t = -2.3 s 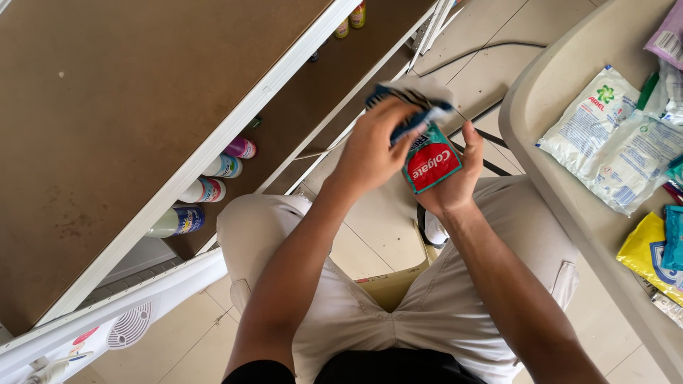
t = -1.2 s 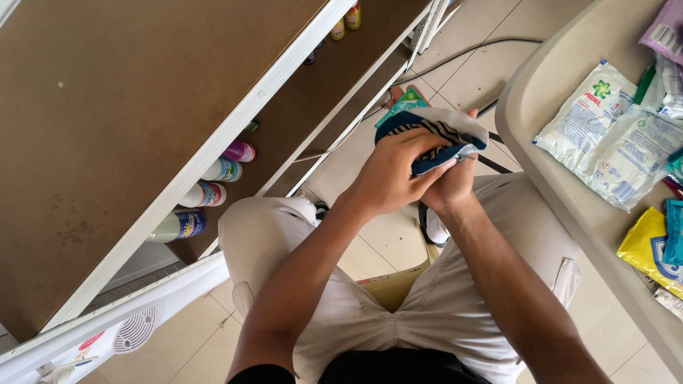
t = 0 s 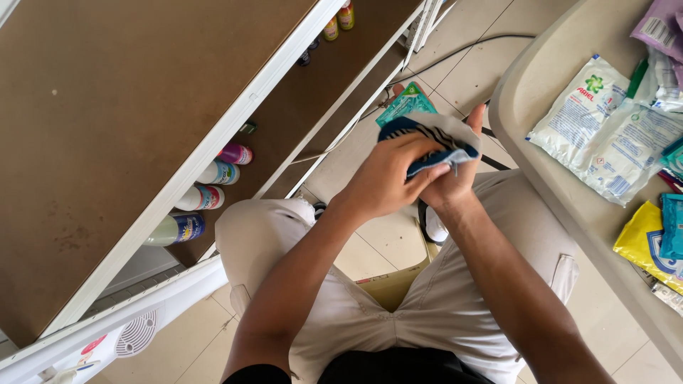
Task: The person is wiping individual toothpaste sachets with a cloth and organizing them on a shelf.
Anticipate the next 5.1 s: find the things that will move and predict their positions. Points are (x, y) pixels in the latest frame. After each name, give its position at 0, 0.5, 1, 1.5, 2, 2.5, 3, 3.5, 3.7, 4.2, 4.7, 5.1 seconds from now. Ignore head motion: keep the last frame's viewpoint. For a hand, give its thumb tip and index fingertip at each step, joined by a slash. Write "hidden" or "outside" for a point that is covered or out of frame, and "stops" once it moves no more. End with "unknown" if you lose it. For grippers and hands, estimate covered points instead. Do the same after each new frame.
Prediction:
teal and red Colgate toothpaste sachet: (412, 108) (428, 130) (425, 145) (418, 138) (420, 148) (406, 150) (422, 152) (427, 132) (416, 138) (416, 140) (423, 127) (424, 120)
blue and grey striped cloth: (431, 139) (419, 131) (404, 116) (382, 94) (393, 109) (382, 85) (411, 112) (409, 152) (390, 139) (389, 136) (411, 138) (424, 146)
left hand: (443, 165)/(441, 152) (434, 163)/(433, 150) (421, 142)/(420, 130) (405, 119)/(396, 109) (404, 121)/(398, 110) (396, 112)/(395, 97) (418, 138)/(419, 122) (424, 139)/(415, 133) (411, 123)/(402, 122) (396, 106)/(386, 114) (427, 145)/(419, 138) (433, 160)/(429, 151)
right hand: (488, 109)/(421, 101) (496, 103)/(423, 105) (467, 112)/(421, 113) (450, 144)/(427, 132) (451, 147)/(426, 134) (431, 153)/(412, 143) (454, 131)/(417, 128) (472, 109)/(413, 89) (447, 125)/(413, 82) (426, 139)/(416, 82) (469, 114)/(423, 71) (499, 103)/(432, 77)

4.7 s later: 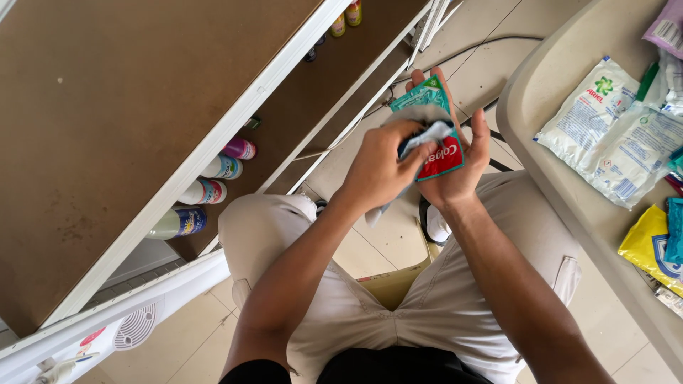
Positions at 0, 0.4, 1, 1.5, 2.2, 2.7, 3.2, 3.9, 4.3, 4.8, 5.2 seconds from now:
teal and red Colgate toothpaste sachet: (429, 126) (431, 119) (407, 109) (420, 130) (417, 113) (414, 150) (415, 151) (442, 138) (445, 131) (401, 106) (409, 159)
blue and grey striped cloth: (416, 137) (429, 145) (433, 138) (431, 129) (436, 143) (390, 85) (395, 89) (417, 117) (417, 123) (433, 134) (385, 93)
left hand: (433, 144)/(424, 137) (438, 159)/(434, 151) (445, 169)/(444, 159) (448, 158)/(444, 148) (446, 167)/(443, 156) (408, 109)/(403, 98) (409, 114)/(405, 102) (422, 142)/(426, 129) (419, 154)/(429, 139) (451, 168)/(457, 150) (399, 122)/(407, 104)
right hand: (476, 114)/(430, 70) (507, 103)/(440, 76) (481, 114)/(409, 81) (488, 116)/(416, 86) (486, 116)/(428, 103) (435, 142)/(415, 142) (437, 147)/(417, 140) (475, 123)/(442, 103) (477, 124)/(438, 91) (472, 116)/(425, 108) (440, 132)/(402, 132)

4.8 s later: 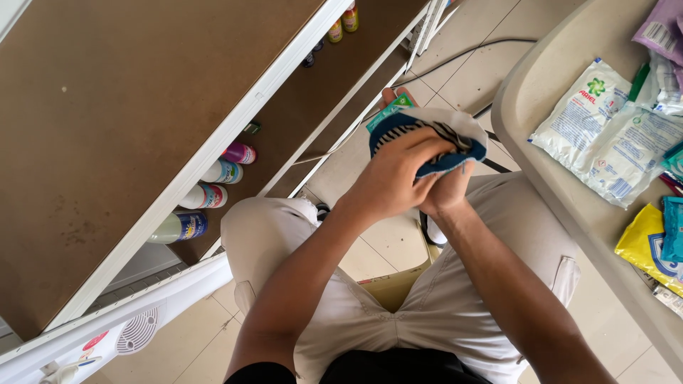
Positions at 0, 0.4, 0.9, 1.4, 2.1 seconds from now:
teal and red Colgate toothpaste sachet: (397, 108) (407, 161) (408, 167) (406, 122) (403, 142)
blue and grey striped cloth: (429, 135) (382, 96) (350, 127) (336, 138) (355, 161)
left hand: (447, 169)/(453, 151) (396, 124)/(404, 107) (374, 123)/(364, 110) (365, 128)/(354, 135) (385, 129)/(372, 149)
right hand: (467, 117)/(421, 110) (437, 134)/(400, 135) (425, 132)/(387, 133) (445, 118)/(412, 116) (413, 125)/(404, 129)

